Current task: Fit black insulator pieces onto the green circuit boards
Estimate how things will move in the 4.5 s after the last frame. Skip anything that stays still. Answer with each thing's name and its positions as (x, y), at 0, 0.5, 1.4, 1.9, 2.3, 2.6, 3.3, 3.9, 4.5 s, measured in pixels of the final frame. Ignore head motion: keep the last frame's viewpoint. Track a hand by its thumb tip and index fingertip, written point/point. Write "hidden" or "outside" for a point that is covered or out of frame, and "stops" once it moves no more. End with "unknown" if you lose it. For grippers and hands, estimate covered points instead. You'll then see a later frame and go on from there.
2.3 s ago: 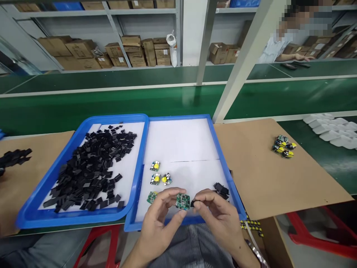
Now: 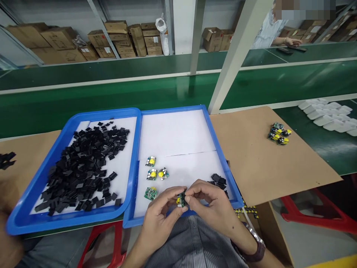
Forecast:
green circuit board with yellow transformer: (181, 199) (183, 200) (185, 204) (183, 201) (183, 201) (184, 204) (189, 214) (190, 221) (187, 211)
black insulator piece: (185, 199) (187, 199) (190, 203) (188, 200) (187, 200) hidden hidden hidden (194, 205)
left hand: (184, 206)/(185, 191) (186, 207)/(186, 190) (187, 211)/(189, 197) (186, 206)/(187, 191) (185, 207)/(186, 192) (185, 209)/(187, 192) (189, 218)/(191, 201) (190, 223)/(196, 212) (191, 218)/(191, 201)
right hand: (189, 199)/(185, 200) (192, 198)/(187, 203) (189, 197)/(189, 202) (189, 196)/(187, 197) (190, 199)/(187, 202) (189, 197)/(186, 197) (195, 206)/(195, 205) (198, 212)/(197, 214) (196, 208)/(196, 204)

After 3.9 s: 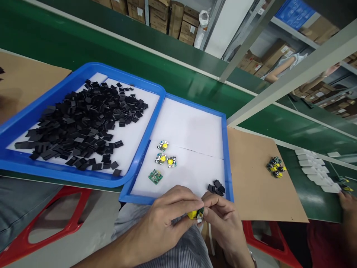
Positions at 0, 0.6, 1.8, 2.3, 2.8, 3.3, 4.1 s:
green circuit board with yellow transformer: (196, 214) (192, 203) (191, 209) (189, 208) (190, 205) (188, 203) (188, 198)
left hand: (196, 216)/(212, 207) (195, 210)/(203, 195) (189, 213)/(204, 196) (188, 213)/(204, 193) (187, 209)/(201, 192) (186, 208)/(198, 196) (189, 204)/(198, 187)
right hand: (202, 208)/(201, 209) (200, 203)/(200, 200) (198, 204)/(196, 205) (195, 202)/(194, 202) (197, 203)/(195, 197) (195, 201)/(195, 196) (194, 198)/(194, 208)

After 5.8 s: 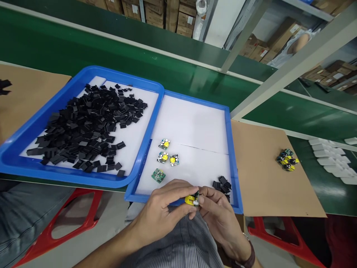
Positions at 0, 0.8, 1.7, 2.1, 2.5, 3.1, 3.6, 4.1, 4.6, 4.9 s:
green circuit board with yellow transformer: (192, 199) (185, 195) (196, 200) (194, 197) (192, 198) (188, 197) (187, 195) (190, 197) (194, 203) (193, 202)
left hand: (193, 206)/(203, 189) (187, 204)/(191, 185) (200, 209)/(198, 198) (191, 205)/(195, 200) (186, 204)/(200, 191) (186, 201)/(199, 191) (188, 201)/(194, 187) (186, 202)/(199, 188) (191, 208)/(205, 193) (191, 207)/(203, 192)
right hand: (199, 196)/(199, 203) (199, 204)/(198, 197) (204, 206)/(199, 200) (204, 201)/(201, 190) (199, 197)/(198, 196) (196, 196)/(197, 196) (198, 197)/(194, 193) (196, 196)/(195, 195) (198, 197)/(197, 200) (197, 196)/(196, 198)

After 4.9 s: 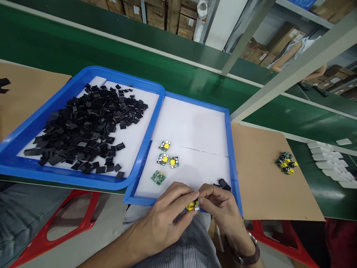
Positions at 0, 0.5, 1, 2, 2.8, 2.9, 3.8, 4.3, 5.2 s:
green circuit board with yellow transformer: (193, 205) (193, 203) (192, 207) (187, 200) (194, 207) (193, 208) (188, 203) (185, 194) (184, 199)
black insulator piece: hidden hidden hidden (199, 200) hidden hidden (196, 199) (192, 196) hidden
left hand: (191, 210)/(204, 195) (191, 208)/(201, 194) (191, 209)/(204, 199) (186, 205)/(197, 192) (191, 210)/(208, 196) (191, 211)/(208, 197) (191, 210)/(199, 190) (188, 203)/(188, 191) (191, 210)/(190, 196)
right hand: (197, 199)/(197, 201) (199, 200)/(199, 198) (197, 200)/(197, 205) (200, 200)/(201, 196) (200, 202)/(199, 203) (200, 202)/(199, 203) (197, 202)/(196, 192) (198, 205)/(191, 202) (199, 210)/(190, 206)

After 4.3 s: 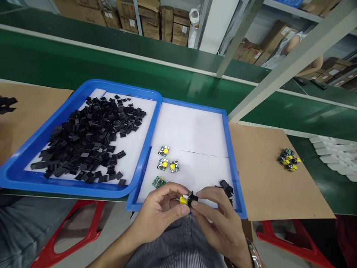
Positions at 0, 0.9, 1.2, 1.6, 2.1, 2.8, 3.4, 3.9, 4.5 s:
green circuit board with yellow transformer: (186, 199) (186, 203) (193, 213) (192, 211) (190, 209) (196, 208) (195, 207) (188, 203) (188, 201)
black insulator piece: (193, 200) hidden hidden hidden hidden (201, 203) (198, 203) (195, 203) (195, 198)
left hand: (189, 208)/(189, 195) (193, 214)/(191, 200) (199, 232)/(196, 209) (195, 223)/(194, 208) (193, 221)/(195, 206) (191, 214)/(204, 198) (190, 213)/(202, 199) (187, 211)/(193, 194) (189, 208)/(195, 191)
right hand: (200, 209)/(192, 206) (201, 214)/(192, 210) (206, 222)/(197, 218) (205, 217)/(197, 218) (203, 219)/(195, 218) (206, 210)/(199, 199) (200, 206)/(200, 206) (196, 207)/(196, 215) (194, 203)/(198, 213)

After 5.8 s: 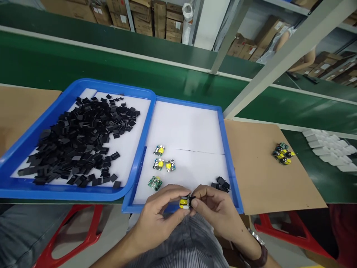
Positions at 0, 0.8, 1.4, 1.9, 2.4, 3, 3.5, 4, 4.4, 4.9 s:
green circuit board with yellow transformer: (185, 202) (183, 200) (184, 201) (184, 201) (185, 202) (189, 201) (189, 201) (189, 202) (193, 210) (192, 202)
black insulator piece: (192, 200) (189, 200) (188, 200) (189, 200) (190, 202) (194, 200) (196, 202) (198, 204) (200, 206) (199, 200)
right hand: (192, 200)/(193, 206) (191, 198)/(192, 205) (190, 201)/(191, 209) (192, 202)/(191, 202) (195, 202)/(192, 205) (195, 200)/(193, 199) (185, 194)/(184, 190) (197, 204)/(195, 203) (200, 206)/(199, 212) (200, 201)/(200, 209)

